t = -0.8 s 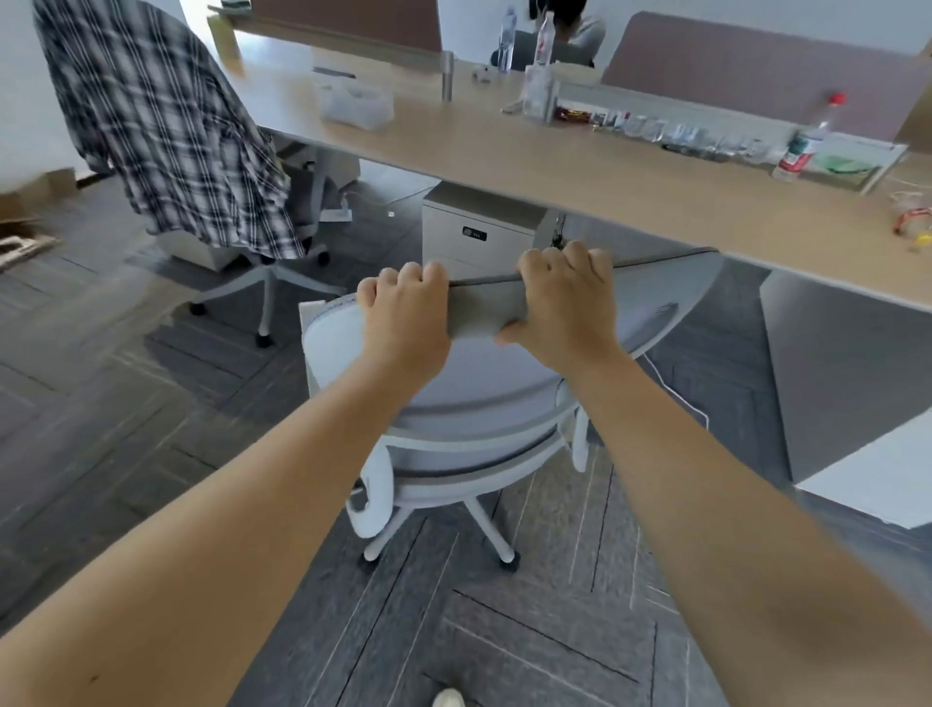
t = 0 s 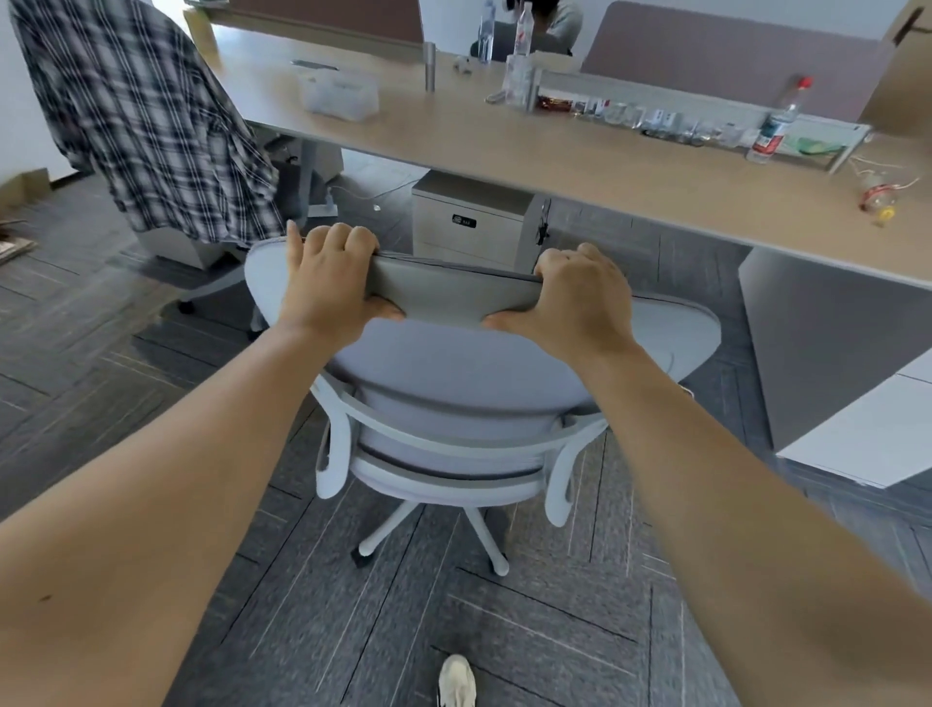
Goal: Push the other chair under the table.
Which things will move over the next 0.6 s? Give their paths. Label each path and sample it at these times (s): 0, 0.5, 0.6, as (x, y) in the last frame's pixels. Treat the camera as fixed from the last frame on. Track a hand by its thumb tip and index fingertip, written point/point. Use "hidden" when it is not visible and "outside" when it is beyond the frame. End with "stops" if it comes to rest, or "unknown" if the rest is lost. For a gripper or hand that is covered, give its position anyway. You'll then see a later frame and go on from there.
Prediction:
gray mesh office chair with white frame: (459, 394) (573, 401) (595, 397)
left hand: (400, 308)/(363, 250) (540, 304)/(515, 244) (567, 300)/(546, 241)
right hand: (484, 312)/(540, 280) (635, 325)/(682, 282) (663, 322)/(712, 280)

